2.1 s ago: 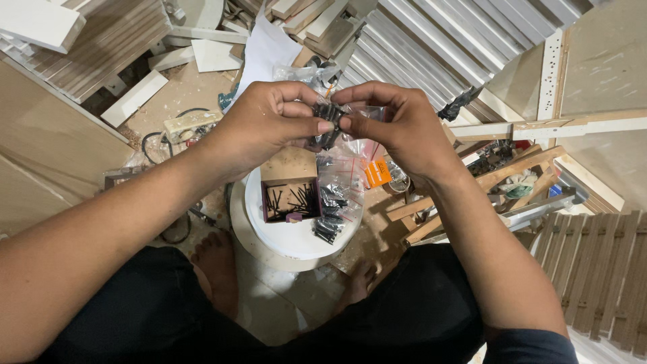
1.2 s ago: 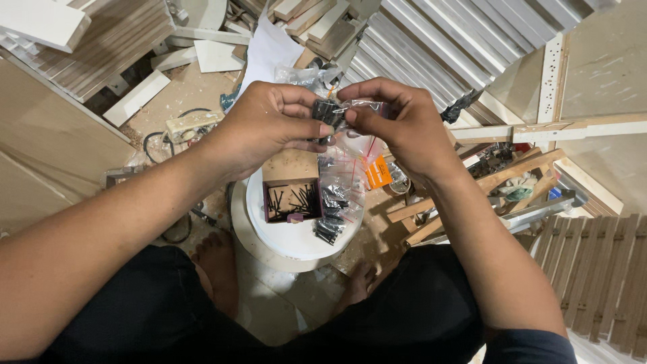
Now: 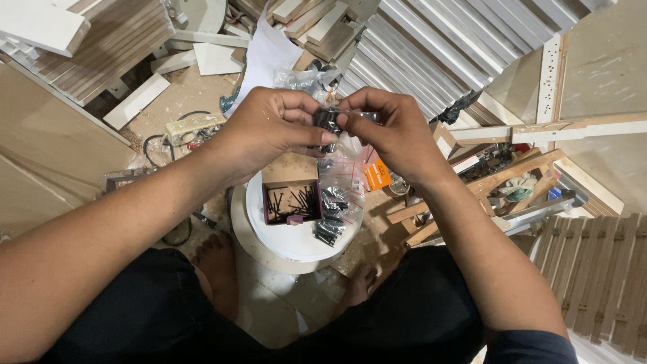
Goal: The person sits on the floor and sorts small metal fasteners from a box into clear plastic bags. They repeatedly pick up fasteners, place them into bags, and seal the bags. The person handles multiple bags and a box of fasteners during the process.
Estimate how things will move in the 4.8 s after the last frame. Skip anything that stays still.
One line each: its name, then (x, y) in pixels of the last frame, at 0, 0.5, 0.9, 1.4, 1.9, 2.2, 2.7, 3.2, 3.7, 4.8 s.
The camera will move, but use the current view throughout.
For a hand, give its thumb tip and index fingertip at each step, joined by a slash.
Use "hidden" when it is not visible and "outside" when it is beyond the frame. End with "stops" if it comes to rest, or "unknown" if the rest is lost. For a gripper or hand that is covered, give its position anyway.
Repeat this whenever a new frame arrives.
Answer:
clear zip bag of black screws: (335, 125) (333, 127) (331, 129) (329, 128) (330, 128) (331, 129) (332, 124) (342, 113) stops
left hand: (334, 138)/(333, 123) (337, 140)/(335, 123) (335, 140)/(333, 128) (336, 136)/(332, 127) (338, 134)/(334, 125) (339, 139)/(334, 128) (334, 123)/(336, 118) (323, 113)/(328, 103) (313, 101)/(326, 101) (321, 110)/(320, 102)
right hand: (336, 118)/(335, 112) (337, 120)/(337, 113) (333, 115)/(333, 108) (332, 116)/(331, 109) (335, 115)/(335, 116) (333, 115)/(333, 113) (339, 114)/(335, 108) (351, 108)/(349, 87) (356, 107)/(357, 84) (348, 108)/(349, 83)

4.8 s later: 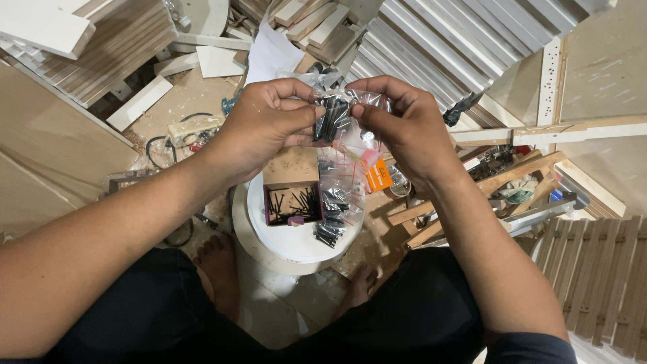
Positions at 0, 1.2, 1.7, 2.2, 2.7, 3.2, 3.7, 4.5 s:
clear zip bag of black screws: (342, 116) (340, 116) (340, 116) (338, 107) (318, 107) (315, 107) (318, 103) (336, 98)
left hand: (322, 112)/(321, 104) (328, 117)/(326, 102) (326, 119)/(327, 102) (326, 114)/(325, 90) (312, 108)/(309, 93) (309, 107)/(307, 93) (306, 99)/(302, 89) (310, 94)/(322, 85)
right hand: (349, 110)/(350, 85) (346, 113)/(347, 87) (346, 113)/(348, 87) (358, 101)/(357, 74) (353, 98)/(354, 100) (340, 106)/(344, 110) (358, 89)/(359, 113) (364, 91)/(368, 75)

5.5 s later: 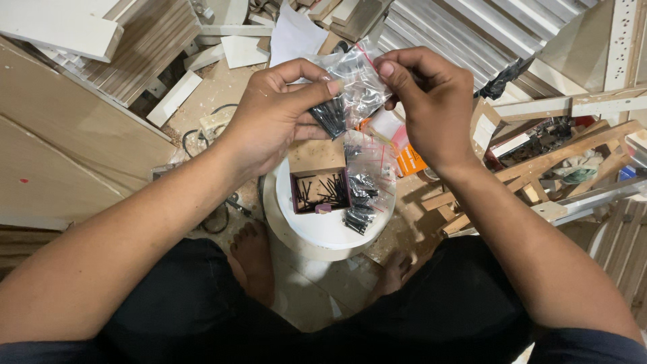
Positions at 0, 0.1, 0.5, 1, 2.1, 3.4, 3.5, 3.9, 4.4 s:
clear zip bag of black screws: (349, 91) (348, 92) (341, 98) (346, 107) (325, 96) (347, 68) (333, 74) (331, 78) (335, 88)
left hand: (338, 86)/(327, 86) (337, 87)/(326, 84) (334, 84)/(325, 88) (342, 119)/(343, 97) (323, 98)/(317, 86) (334, 88)/(333, 63) (333, 89)/(332, 66) (337, 99)/(343, 72) (338, 96)/(349, 81)
right hand: (382, 66)/(378, 68) (382, 66)/(378, 55) (385, 81)/(360, 77) (384, 104)/(359, 93) (331, 172)/(329, 162) (391, 72)/(421, 24) (396, 84)/(372, 50) (377, 89)/(344, 78) (371, 95)/(339, 78)

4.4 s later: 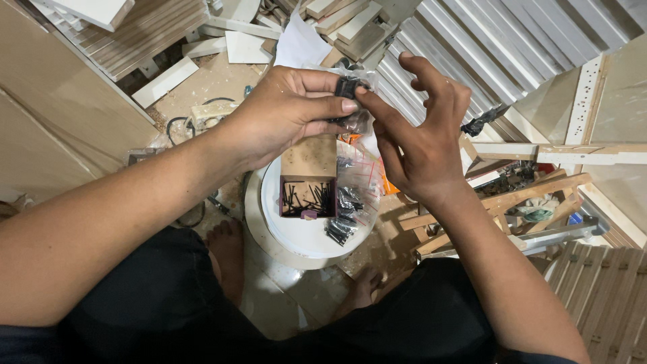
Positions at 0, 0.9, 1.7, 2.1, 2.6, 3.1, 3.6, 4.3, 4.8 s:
clear zip bag of black screws: (354, 99) (355, 101) (357, 102) (357, 102) (350, 102) (358, 125) (356, 130) (345, 129) (348, 136)
left hand: (356, 107)/(366, 96) (352, 113)/(361, 101) (357, 113)/(362, 110) (356, 117)/(364, 109) (348, 92)/(350, 78) (365, 106)/(357, 107) (369, 112)/(360, 115) (358, 112)/(347, 115) (357, 124)/(340, 119)
right hand: (387, 112)/(361, 91) (379, 120)/(353, 95) (367, 126)/(347, 97) (374, 125)/(347, 99) (380, 106)/(382, 116) (374, 117)/(374, 113) (372, 116)/(373, 116) (374, 115)/(375, 119) (368, 131)/(382, 137)

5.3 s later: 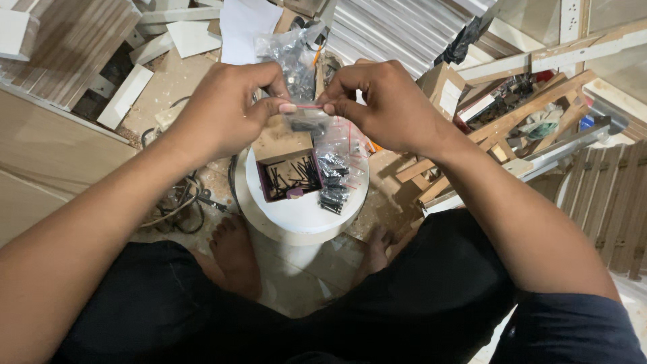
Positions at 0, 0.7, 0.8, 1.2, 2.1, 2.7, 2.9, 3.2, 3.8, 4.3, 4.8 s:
clear zip bag of black screws: (306, 117) (336, 161) stops
empty clear zip bag: hidden hidden hidden hidden hidden (348, 101) (349, 100) (356, 91) (317, 81) (313, 102) (310, 97)
left hand: (289, 105)/(281, 106) (278, 151)/(280, 145) (278, 148)/(280, 143) (279, 143)/(280, 139) (299, 125)/(302, 125) (300, 125)/(300, 126) (299, 127)/(298, 125) (297, 120)/(303, 118) (314, 85)/(317, 101) (306, 67)/(289, 68) (300, 77)/(303, 88)
right hand: (320, 105)/(323, 108) (342, 139)/(343, 137) (346, 127)/(348, 127) (377, 113)/(381, 110) (360, 120)/(355, 112) (359, 120)/(360, 115) (353, 113)/(354, 112) (368, 73)/(370, 72) (335, 72)/(326, 45) (308, 88)/(317, 89) (292, 104)/(316, 95)

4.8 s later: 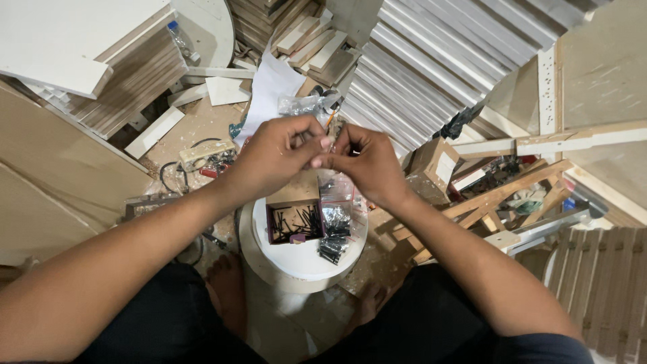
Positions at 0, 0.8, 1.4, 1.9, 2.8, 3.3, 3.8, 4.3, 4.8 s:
empty clear zip bag: (328, 157) (320, 171) (317, 173) (315, 146) (301, 170) (296, 150) (299, 154) (293, 152) (294, 141)
left hand: (322, 140)/(323, 150) (318, 158)/(304, 160) (306, 152)/(309, 160) (302, 165)/(313, 142) (310, 183)/(302, 182) (304, 170)/(311, 158) (311, 184)/(314, 156) (313, 171)/(317, 150) (296, 158)/(307, 138)
right hand: (311, 160)/(332, 155) (325, 167)/(335, 149) (313, 191)/(320, 177) (338, 145)/(321, 134) (318, 173)/(301, 169) (295, 241)/(300, 226) (298, 228)/(297, 219) (297, 230)/(296, 228) (326, 169)/(316, 153)

